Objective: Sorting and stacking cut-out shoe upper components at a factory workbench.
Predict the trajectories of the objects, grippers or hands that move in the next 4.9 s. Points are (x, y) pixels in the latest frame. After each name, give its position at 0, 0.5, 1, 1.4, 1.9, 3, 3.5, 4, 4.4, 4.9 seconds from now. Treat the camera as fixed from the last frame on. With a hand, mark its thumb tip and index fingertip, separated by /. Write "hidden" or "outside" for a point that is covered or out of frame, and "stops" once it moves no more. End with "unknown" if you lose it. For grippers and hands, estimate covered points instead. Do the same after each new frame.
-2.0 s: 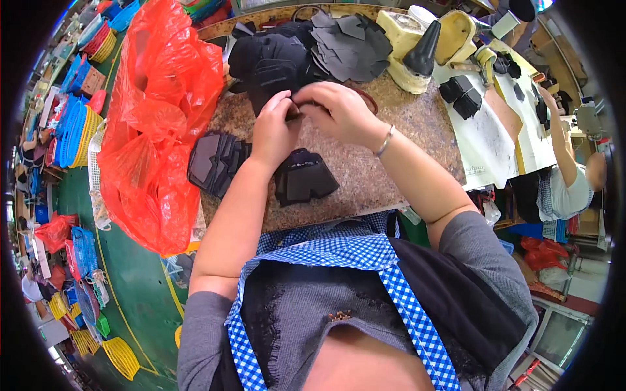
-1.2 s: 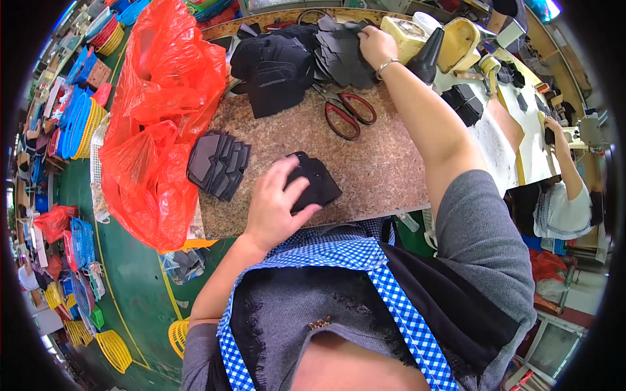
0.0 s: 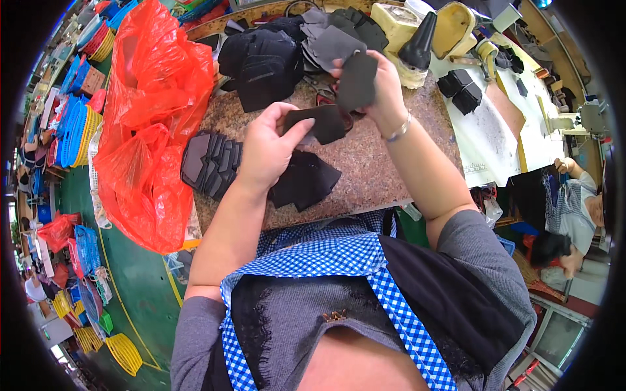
grey notched shoe panel: (316, 124) (290, 156) (299, 179) (300, 175) (304, 178) (304, 178) (304, 178) hidden hidden hidden
grey notched shoe panel: (335, 47) (330, 83) (330, 83) (330, 83) (334, 79) (345, 90) (286, 69) (299, 161) (296, 166) (301, 172)
grey notched shoe panel: (356, 82) (316, 118) stops
black fabric shoe piece: hidden hidden hidden hidden (268, 88) (270, 82) (274, 111) (310, 182) (310, 182) hidden
left hand: (314, 122)/(307, 113) (279, 159)/(266, 147) (292, 176)/(287, 159) (294, 181)/(277, 165) (291, 159)/(282, 153) (262, 79)/(249, 67) (268, 119)/(263, 106) (291, 166)/(275, 147) (288, 174)/(276, 161) (289, 159)/(282, 152)
right hand: (359, 56)/(347, 56) (304, 149)/(307, 139) (312, 176)/(315, 153) (320, 177)/(321, 153) (339, 81)/(349, 64) (345, 92)/(347, 79) (295, 57)/(294, 61) (308, 162)/(304, 142) (312, 169)/(312, 141) (319, 108)/(313, 91)

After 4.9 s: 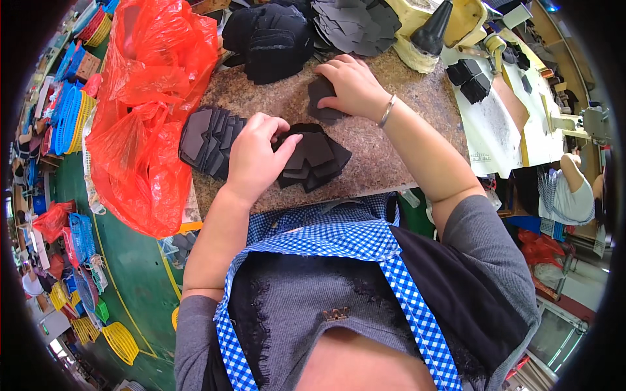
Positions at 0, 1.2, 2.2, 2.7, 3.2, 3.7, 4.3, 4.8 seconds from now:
grey notched shoe panel: (324, 98) (320, 93) (307, 33) (286, 41) (305, 129) (300, 137) (303, 145) (303, 145)
grey notched shoe panel: hidden hidden (326, 74) (326, 74) (326, 74) (326, 74) (330, 73) (310, 33)
black fabric shoe piece: hidden hidden (282, 63) (283, 72) (310, 155) (310, 155) hidden hidden
left hand: (294, 139)/(286, 132) (291, 67)/(282, 63) (269, 61)/(269, 53) (267, 75)/(263, 70) (295, 143)/(280, 122) (291, 148)/(275, 131) (270, 55)/(264, 38) (268, 62)/(266, 58)
right hand: (324, 87)/(319, 70) (319, 91)/(319, 80) (327, 25)/(320, 27) (299, 28)/(295, 32) (320, 122)/(320, 115) (317, 136)/(312, 118) (340, 80)/(348, 69) (320, 29)/(315, 33)

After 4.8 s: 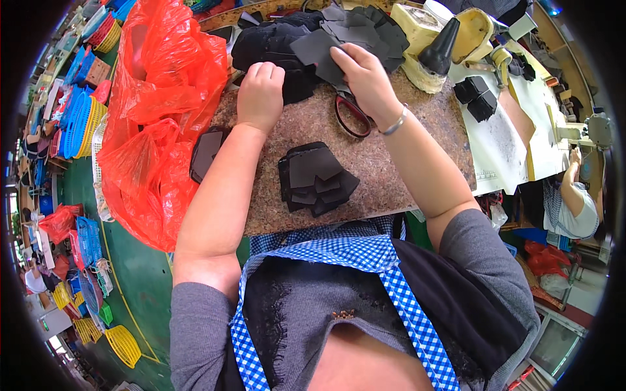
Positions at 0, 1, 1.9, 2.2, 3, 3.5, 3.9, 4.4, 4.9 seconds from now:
grey notched shoe panel: (322, 54) (310, 163) (310, 169) (310, 169) hidden hidden hidden hidden hidden
grey notched shoe panel: hidden hidden hidden hidden (359, 11) (309, 141) (316, 165) (315, 171) (315, 171)
black fabric shoe piece: (295, 85) (312, 150) (312, 150) (312, 150) hidden hidden hidden hidden hidden
black fabric shoe piece: hidden hidden (293, 80) (295, 80) (318, 170) (318, 170) (318, 170) hidden hidden
left hand: (280, 81)/(278, 77) (300, 164)/(287, 154) (278, 78)/(273, 63) (284, 82)/(277, 71) (323, 113)/(303, 90) (310, 140)/(307, 128) (305, 168)/(292, 154) (295, 87)/(287, 73) (291, 78)/(283, 63)
right hand: (331, 50)/(327, 54) (323, 170)/(326, 138) (355, 52)/(359, 46) (355, 44)/(357, 29) (369, 14)/(371, 12) (331, 146)/(333, 141) (337, 179)/(340, 151) (339, 110)/(335, 104) (363, 46)/(356, 26)

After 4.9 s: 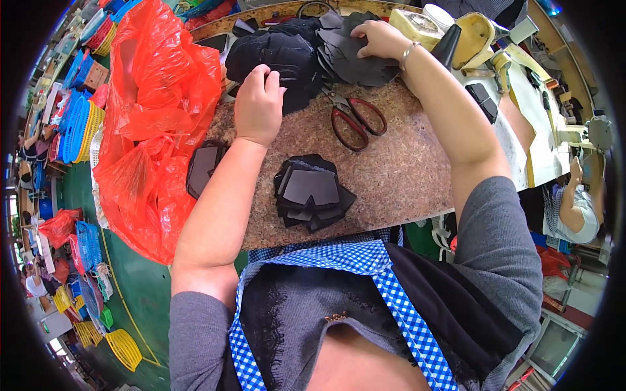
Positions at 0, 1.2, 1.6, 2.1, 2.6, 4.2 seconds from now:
grey notched shoe panel: hidden (358, 95) (355, 94) (308, 179) (306, 181) (313, 188)
black fabric shoe piece: (292, 90) (292, 92) (305, 139) (320, 198) hidden hidden
left hand: (286, 89)/(278, 74) (280, 89)/(279, 82) (294, 127)/(288, 116) (304, 181)/(291, 165) (303, 193)/(287, 187) (267, 119)/(260, 113)
right hand: (361, 53)/(354, 32) (360, 94)/(355, 87) (363, 103)/(366, 90) (325, 179)/(321, 152) (334, 185)/(325, 180) (354, 50)/(358, 42)

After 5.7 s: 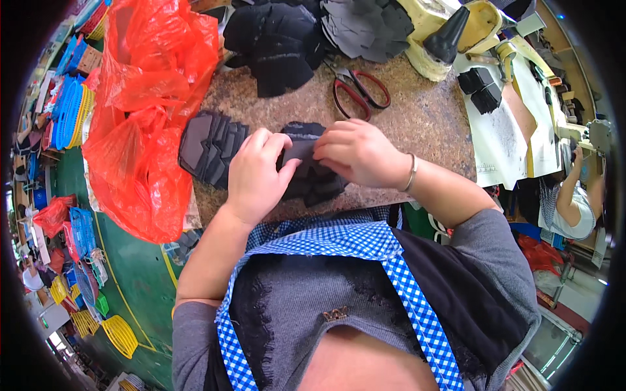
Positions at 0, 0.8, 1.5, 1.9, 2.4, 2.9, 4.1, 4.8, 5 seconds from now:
grey notched shoe panel: hidden (346, 20) (308, 123) (314, 153) (316, 155) (316, 155) (316, 155) hidden hidden
grey notched shoe panel: hidden hidden hidden hidden hidden hidden (340, 23) (318, 125) (313, 154)
black fabric shoe piece: (282, 74) (284, 80) (317, 166) (317, 166) hidden hidden hidden hidden hidden
black fabric shoe piece: hidden hidden (273, 67) (273, 67) (279, 67) (285, 72) (276, 73) (322, 164) (322, 164)
left hand: (290, 156)/(284, 138) (285, 93)/(278, 80) (298, 131)/(284, 113) (305, 158)/(288, 138) (273, 71)/(252, 54) (271, 69)/(263, 55) (266, 71)/(253, 62) (313, 121)/(298, 99) (296, 144)/(283, 132)
right hand: (329, 161)/(320, 151) (345, 29)/(365, 21) (321, 111)/(319, 102) (332, 152)/(331, 121) (340, 40)/(341, 31) (338, 25)/(354, 19) (339, 10)/(348, 9) (305, 99)/(293, 75) (334, 132)/(326, 104)

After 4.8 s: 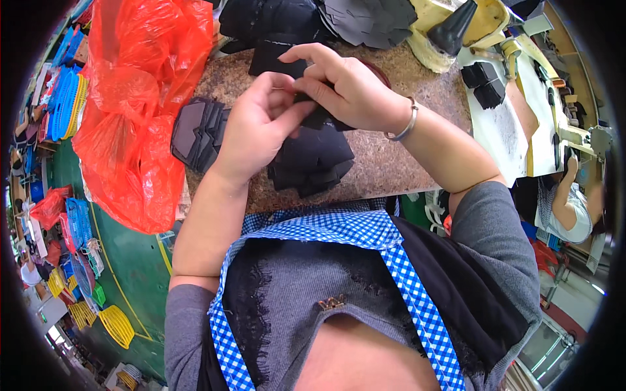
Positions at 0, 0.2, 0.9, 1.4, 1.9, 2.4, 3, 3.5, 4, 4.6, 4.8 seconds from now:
grey notched shoe panel: (317, 113) (311, 143) (319, 138) (297, 153) (297, 153) hidden hidden hidden hidden hidden hidden
grey notched shoe panel: hidden hidden hidden hidden hidden (343, 22) (345, 42) (305, 121) (306, 146) stops
black fabric shoe piece: (272, 59) (272, 59) (272, 59) (289, 62) (283, 58) (307, 145) (307, 145) (307, 145) (307, 145) hidden hidden
left hand: (311, 108)/(297, 86) (293, 132)/(280, 119) (305, 143)/(291, 129) (283, 64)/(278, 49) (273, 65)/(258, 47) (290, 135)/(276, 111) (286, 106)/(273, 94) (300, 123)/(288, 108) (294, 141)/(282, 123) (304, 40)/(310, 23) (296, 38)/(306, 21)
right hand: (304, 86)/(293, 61) (333, 121)/(326, 91) (337, 132)/(340, 106) (338, 44)/(337, 35) (349, 18)/(353, 6) (351, 19)/(366, 8) (368, 45)/(368, 35) (317, 124)/(318, 101) (328, 144)/(333, 110) (343, 21)/(345, 3) (344, 23)/(346, 5)

